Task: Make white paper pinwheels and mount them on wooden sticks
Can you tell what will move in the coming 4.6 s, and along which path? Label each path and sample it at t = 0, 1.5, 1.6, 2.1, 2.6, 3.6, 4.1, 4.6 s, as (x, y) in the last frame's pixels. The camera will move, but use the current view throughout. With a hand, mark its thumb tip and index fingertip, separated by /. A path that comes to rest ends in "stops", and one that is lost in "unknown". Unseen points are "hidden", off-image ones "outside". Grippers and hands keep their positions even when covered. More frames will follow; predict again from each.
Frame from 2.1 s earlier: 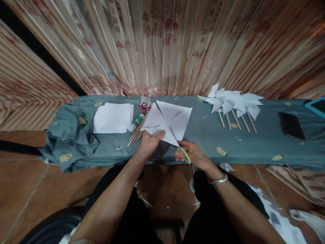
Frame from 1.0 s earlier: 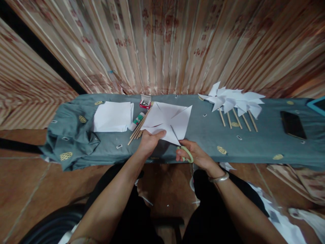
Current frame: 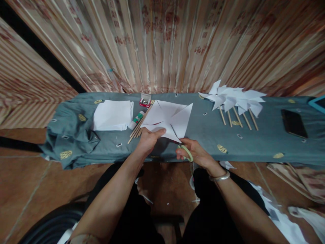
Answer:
white paper square with diagonal cuts: (167, 120) (167, 119) (167, 120) (164, 117) (179, 128) stops
green-handled scissors: (183, 146) (182, 145) (182, 145) (200, 143) (202, 124) stops
left hand: (168, 129)/(163, 121) (168, 129)/(163, 121) (167, 129)/(163, 121) (165, 124)/(158, 117) (176, 133)/(173, 125) (177, 149)/(178, 135) (174, 145)/(176, 136) (175, 146)/(179, 137)
right hand: (173, 153)/(173, 147) (172, 151)/(171, 145) (172, 151)/(171, 145) (191, 151)/(193, 141) (204, 132)/(207, 124) (187, 136)/(181, 131) (189, 127)/(184, 123) (132, 121)/(132, 123)

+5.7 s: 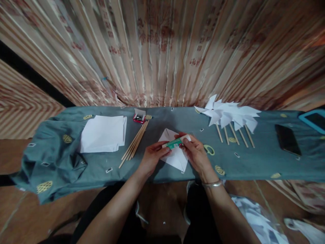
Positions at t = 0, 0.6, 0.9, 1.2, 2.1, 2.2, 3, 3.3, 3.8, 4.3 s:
green and white glue stick: (175, 143) (170, 138) (169, 138) (167, 141) (188, 141) (187, 141) (184, 142) (183, 141) (181, 143) (180, 145)
white glue stick cap: (186, 139) (198, 138) (196, 129) stops
left hand: (172, 148)/(169, 143) (167, 144)/(165, 140) (166, 144)/(164, 141) (166, 144)/(162, 139) (180, 170)/(181, 155) stops
right hand: (182, 140)/(179, 136) (195, 138)/(193, 135) (191, 130)/(193, 126) (185, 136)/(184, 127) (181, 143)/(182, 144) (180, 144)/(181, 144) (178, 145)/(179, 145) (177, 145)/(178, 145) (175, 147)/(177, 145) (174, 150)/(175, 146)

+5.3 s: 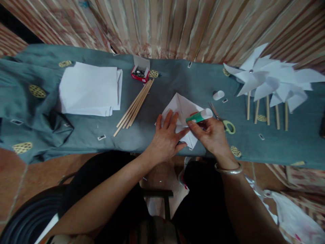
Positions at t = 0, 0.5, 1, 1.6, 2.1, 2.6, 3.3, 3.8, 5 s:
green and white glue stick: (199, 117) (200, 115) (201, 114) (195, 114) (194, 116) (229, 104) (226, 90) (208, 103) (200, 111)
white glue stick cap: (218, 95) (218, 95) (218, 95) (218, 95) (218, 95) (218, 95) (202, 102) (186, 110) (179, 116)
right hand: (188, 122)/(189, 120) (190, 120)/(192, 119) (190, 118)/(192, 118) (186, 120)/(188, 118) (185, 121)/(187, 119) (226, 103)/(217, 106) (219, 86)/(223, 91) (209, 105)/(195, 103) (196, 116)/(195, 107)

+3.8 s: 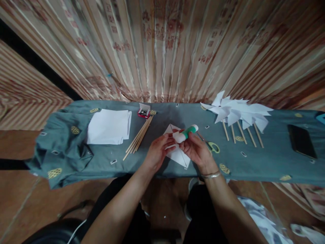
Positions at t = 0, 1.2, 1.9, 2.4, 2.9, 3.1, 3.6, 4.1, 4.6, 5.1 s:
white paper square with diagonal cuts: (177, 147) (177, 147) (177, 147) (177, 147) (177, 147) (177, 144) (178, 141) stops
green and white glue stick: (189, 132) (186, 137) (172, 143) (126, 139) (125, 143) stops
white glue stick cap: (177, 137) (172, 141) (160, 148) (115, 147) (117, 151) stops
left hand: (170, 133)/(175, 135) (171, 142)/(170, 139) (166, 152)/(165, 145) (122, 147)/(120, 142) (148, 158)/(149, 146) (171, 164)/(177, 158) (174, 156)/(175, 154) (174, 157)/(175, 154) (174, 158)/(177, 154) (174, 157)/(178, 154)
right hand: (187, 134)/(181, 132) (182, 141)/(181, 135) (167, 146)/(167, 145) (170, 150)/(171, 142) (191, 157)/(185, 149) (189, 160)/(181, 152) (189, 161)/(182, 152) (183, 151)/(183, 152) (180, 149)/(180, 151) (180, 148)/(180, 150)

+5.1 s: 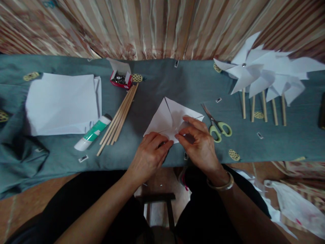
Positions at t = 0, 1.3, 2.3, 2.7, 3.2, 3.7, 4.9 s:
white paper square with diagonal cuts: (173, 123) (172, 123) (171, 122) (170, 122) (172, 124) (168, 128) (166, 131)
left hand: (169, 147)/(175, 143) (169, 148)/(175, 144) (169, 147)/(173, 144) (169, 147)/(173, 144) (170, 147)/(173, 144) (150, 135)/(157, 132) (165, 157)/(167, 155)
right hand: (177, 134)/(178, 136) (178, 136)/(171, 131) (177, 137)/(171, 129) (179, 134)/(170, 127) (187, 132)/(177, 121) (194, 130)/(190, 118) (180, 145)/(178, 143)

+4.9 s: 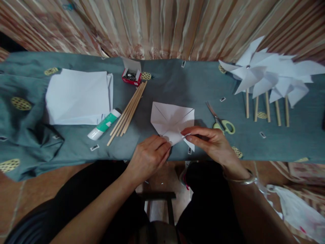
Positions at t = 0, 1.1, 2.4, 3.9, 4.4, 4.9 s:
white paper square with diagonal cuts: (172, 124) (171, 124) (171, 124) (169, 127) (171, 127) (173, 131)
left hand: (170, 149)/(172, 147) (172, 151)/(175, 147) (171, 152)/(174, 148) (173, 153)/(174, 145) (166, 151)/(168, 149) (166, 155)/(169, 153)
right hand: (185, 138)/(183, 136) (176, 133)/(175, 125) (175, 138)/(167, 131) (195, 131)/(190, 129) (196, 139)/(187, 129) (186, 150)/(182, 144)

